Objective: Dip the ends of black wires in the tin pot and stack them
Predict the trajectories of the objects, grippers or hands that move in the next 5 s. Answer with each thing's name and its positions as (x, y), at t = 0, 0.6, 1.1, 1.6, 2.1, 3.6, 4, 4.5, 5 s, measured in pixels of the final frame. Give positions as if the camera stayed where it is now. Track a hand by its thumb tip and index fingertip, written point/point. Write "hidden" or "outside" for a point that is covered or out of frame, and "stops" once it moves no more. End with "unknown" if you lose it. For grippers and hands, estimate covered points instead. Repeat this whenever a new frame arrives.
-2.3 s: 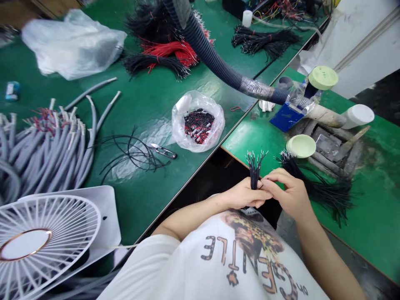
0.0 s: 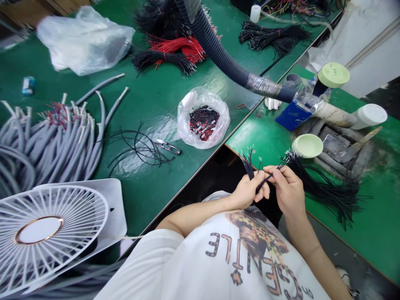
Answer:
bundle of black wires: (250, 171) (242, 165) (267, 170) (264, 167) (260, 165) stops
small bunch of black wires: (269, 176) (334, 200) (295, 185) (289, 183) (289, 186) (285, 179) stops
left hand: (265, 170)/(271, 181) (254, 158)/(257, 170) (297, 189)/(288, 185) (294, 181)/(284, 182) (289, 176)/(281, 178) stops
right hand: (274, 171)/(270, 174) (331, 202)/(330, 199) (297, 189)/(295, 178) (289, 186)/(288, 187) (290, 185)/(288, 191) (287, 185)/(284, 189) stops

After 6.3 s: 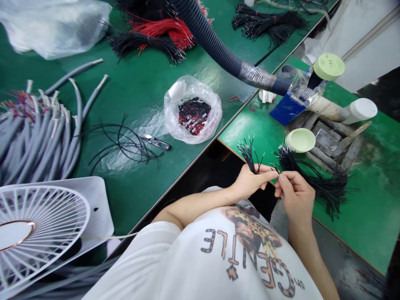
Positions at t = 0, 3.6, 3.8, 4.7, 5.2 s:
bundle of black wires: (250, 162) (258, 177) (248, 157) (256, 173) (260, 179)
small bunch of black wires: (277, 172) (326, 152) (295, 156) hidden hidden
left hand: (281, 174)/(276, 175) (284, 183)/(297, 204) (266, 160)/(276, 166) (276, 185)/(265, 201) (274, 189)/(277, 209)
right hand: (280, 176)/(277, 181) (323, 157)/(323, 157) (298, 157)/(298, 157) (272, 176)/(273, 183) (268, 171)/(263, 174)

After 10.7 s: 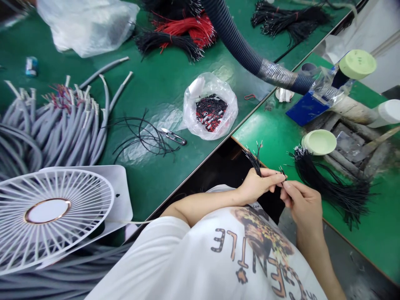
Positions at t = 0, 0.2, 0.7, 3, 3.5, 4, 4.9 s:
bundle of black wires: (257, 166) (257, 166) (257, 164) hidden hidden (236, 147) (239, 243)
small bunch of black wires: (283, 176) (284, 176) (285, 174) (320, 145) (366, 146) (374, 153) (398, 175)
right hand: (284, 184)/(281, 192) (284, 183)/(280, 188) (286, 182)/(282, 185) (327, 148)/(326, 150) (370, 142)/(377, 148) unknown

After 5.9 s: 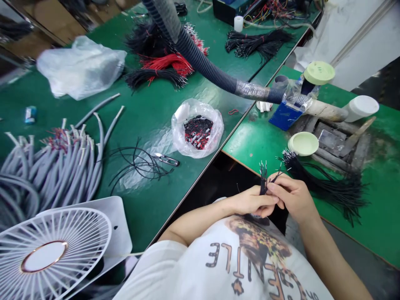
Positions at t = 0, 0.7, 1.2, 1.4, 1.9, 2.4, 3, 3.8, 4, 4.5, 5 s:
bundle of black wires: (263, 185) (258, 182) (252, 174) (258, 178) (251, 174) stops
small bunch of black wires: hidden (284, 184) (310, 194) (284, 188) (276, 184) (275, 184) (275, 181) (272, 180) (272, 180) (274, 179) (276, 176)
left hand: (280, 200)/(277, 212) (267, 176)/(279, 193) (264, 169)/(272, 180) (281, 186)/(283, 184) (276, 179)/(274, 181) (277, 177)/(273, 179) (276, 177)/(274, 180) (274, 175)/(269, 180) (274, 175)/(270, 180) (274, 175)/(274, 179) (275, 174)/(276, 180)
right hand: (268, 184)/(270, 194) (299, 176)/(293, 179) (303, 203)/(299, 204) (285, 193)/(282, 198) (278, 192)/(273, 196) (279, 192)/(274, 196) (276, 190)/(270, 191) (274, 190)/(271, 195) (274, 189)/(270, 194) (275, 187)/(273, 194) (277, 184)/(275, 190)

